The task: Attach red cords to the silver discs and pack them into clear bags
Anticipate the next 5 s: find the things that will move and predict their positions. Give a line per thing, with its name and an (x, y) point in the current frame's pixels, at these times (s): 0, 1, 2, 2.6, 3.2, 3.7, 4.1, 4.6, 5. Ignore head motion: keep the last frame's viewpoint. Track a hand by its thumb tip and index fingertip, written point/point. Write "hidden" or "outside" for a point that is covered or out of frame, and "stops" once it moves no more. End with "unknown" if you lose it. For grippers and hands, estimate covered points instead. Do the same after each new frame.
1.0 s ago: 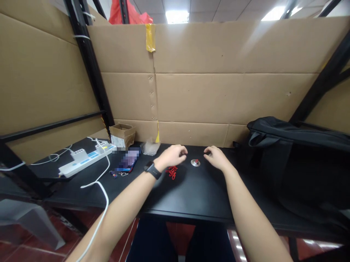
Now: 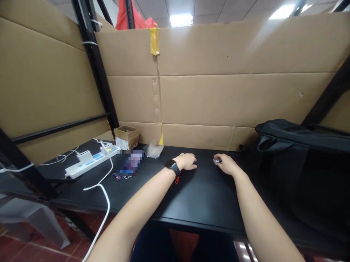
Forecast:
silver disc: (217, 161) (205, 155) (194, 152) (194, 152) (193, 152) (192, 152) (192, 152) (190, 157) (191, 159)
silver disc with red cord: (197, 163) (190, 157) stops
red cord: hidden hidden (188, 152) (192, 151) (192, 152) (193, 152) (193, 152) (193, 156) (193, 158)
left hand: (197, 167)/(197, 164) (183, 159)/(186, 158) (193, 153)/(193, 152) (193, 152)/(194, 153) (192, 152)/(194, 153) (191, 153)/(195, 153) (193, 152)/(192, 149) (191, 151)/(195, 154) (149, 147)/(144, 144)
right hand: (217, 163)/(213, 158) (207, 159)/(203, 154) (195, 155)/(195, 150) (194, 155)/(196, 151) (194, 155)/(196, 151) (193, 156)/(195, 153) (193, 157)/(193, 151) (195, 155)/(194, 157) (197, 155)/(196, 158)

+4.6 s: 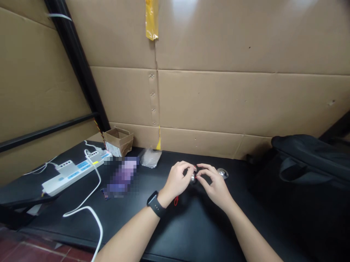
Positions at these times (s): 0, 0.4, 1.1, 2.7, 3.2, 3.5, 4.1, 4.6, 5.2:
silver disc: (193, 177) (194, 179) (194, 180) (195, 180) (195, 181) (195, 182) (196, 189) (195, 192) (195, 192)
red cord: (197, 175) (197, 178) (196, 179) (197, 180) (198, 181) (198, 181) (198, 187) (196, 190) (196, 190)
left hand: (195, 170)/(199, 173) (144, 158)/(139, 153) (139, 165)/(128, 155) (137, 165)/(126, 155) unknown
right hand: (199, 175)/(198, 177) (202, 175)/(200, 178) (201, 177)/(200, 179) (201, 178)/(200, 179) (202, 178)/(201, 180) (202, 178)/(201, 180) (199, 185)/(199, 187) (204, 180)/(202, 181) (218, 177)/(215, 169)

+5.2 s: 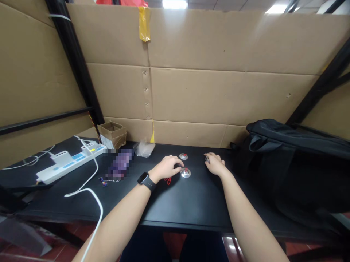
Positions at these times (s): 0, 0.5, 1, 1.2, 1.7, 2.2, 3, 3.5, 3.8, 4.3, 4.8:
stack of clear plastic bags: (145, 149) (145, 149) (145, 149) (145, 149) (146, 149) (154, 147) (145, 148) (144, 151) stops
small clear plastic bag: hidden hidden hidden hidden hidden (161, 147) (156, 162) stops
small clear plastic bag: hidden hidden hidden hidden hidden hidden (144, 143) (143, 141) (144, 137) (161, 148) (178, 163)
left hand: (181, 168)/(184, 167) (170, 160)/(174, 159) (162, 151)/(164, 143) (146, 143)/(143, 136) (142, 141)/(141, 141) (147, 137)/(146, 136) (138, 138)/(138, 138) (133, 136)/(132, 133) (129, 133)/(129, 133) (155, 139)/(153, 135) (174, 151)/(176, 146)
right hand: (206, 162)/(204, 155) (210, 161)/(206, 156) (199, 163)/(196, 157) (192, 166)/(188, 161) (190, 166)/(187, 163) (186, 175)/(185, 172) (187, 173)/(186, 173) (187, 173)/(186, 173) (187, 173)/(186, 173) (185, 173)/(184, 170) (187, 159)/(184, 158)

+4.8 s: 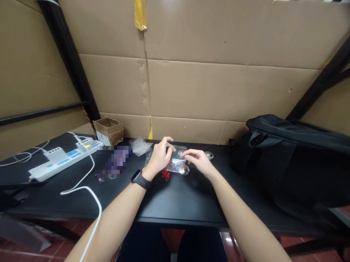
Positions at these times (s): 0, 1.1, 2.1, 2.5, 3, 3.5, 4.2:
silver disc: (185, 170) (185, 170) (185, 170) (185, 170) (185, 170) (184, 170) (201, 155)
red cord: hidden (186, 169) (186, 169) (186, 169) (186, 169) (186, 168) (204, 153)
small clear plastic bag: (149, 158) (156, 154) hidden hidden hidden hidden hidden
small clear plastic bag: (176, 159) (179, 155) (180, 156) (180, 156) (179, 148) (177, 156) (184, 168)
left hand: (172, 147)/(174, 142) (151, 144)/(151, 146) (136, 142)/(138, 142) (139, 142)/(138, 142) (172, 150)/(171, 142) (170, 154)/(176, 155) (183, 151)/(185, 148)
right hand: (186, 155)/(183, 154) (186, 156)/(183, 156) (185, 156)/(183, 157) (185, 157)/(183, 157) (186, 159)/(180, 150) (187, 170)/(185, 170) (204, 155)/(203, 155)

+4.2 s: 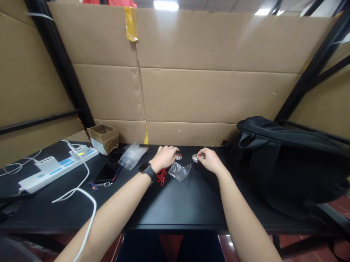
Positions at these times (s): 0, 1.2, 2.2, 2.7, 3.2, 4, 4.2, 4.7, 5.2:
silver disc: (196, 158) (179, 157) (180, 157) (179, 157) (191, 164) (186, 172) (186, 170) (185, 167) (184, 166)
silver disc with red cord: (178, 156) (177, 156) (178, 157) (177, 157) (190, 163) (185, 171) (186, 169) (184, 166) (183, 166)
red cord: (199, 156) (181, 154) (184, 157) (182, 157) (193, 162) (187, 168) (186, 166) (186, 163) hidden
small clear plastic bag: (179, 171) (179, 171) (179, 171) (179, 171) (184, 172) (179, 165) (178, 164) (176, 162) (175, 161)
left hand: (177, 155)/(179, 151) (179, 155)/(178, 156) (178, 157)/(178, 156) (176, 156)/(177, 156) (182, 179)/(184, 178) (179, 171)/(179, 174) (180, 168)/(179, 171) (179, 167)/(180, 166) (179, 170)/(181, 167)
right hand: (199, 157)/(198, 158) (181, 156)/(180, 151) (180, 159)/(181, 151) (176, 165)/(178, 151) (191, 171)/(188, 163) (189, 180)/(188, 172) (186, 177)/(187, 170) (185, 170)/(186, 168) (186, 171)/(184, 166)

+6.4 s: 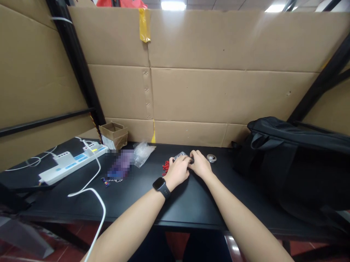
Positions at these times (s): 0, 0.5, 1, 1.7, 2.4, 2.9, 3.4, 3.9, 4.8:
small clear plastic bag: (182, 157) (188, 164) (189, 162) (190, 162) (191, 161) (191, 162) (192, 167) (192, 162) (188, 167)
left hand: (186, 170)/(192, 163) (187, 174)/(191, 157) (184, 172)/(188, 162) (185, 164)/(186, 166) (186, 162)/(186, 155) (185, 164)/(188, 160) (190, 173)/(189, 169) (189, 164)/(188, 164) (163, 157)/(155, 149)
right hand: (188, 164)/(191, 159) (190, 167)/(190, 159) (190, 164)/(192, 159) (196, 165)/(195, 163) (198, 164)/(199, 156) (200, 165)/(194, 161) (196, 173)/(188, 166) (191, 165)/(190, 165) (192, 165)/(193, 162)

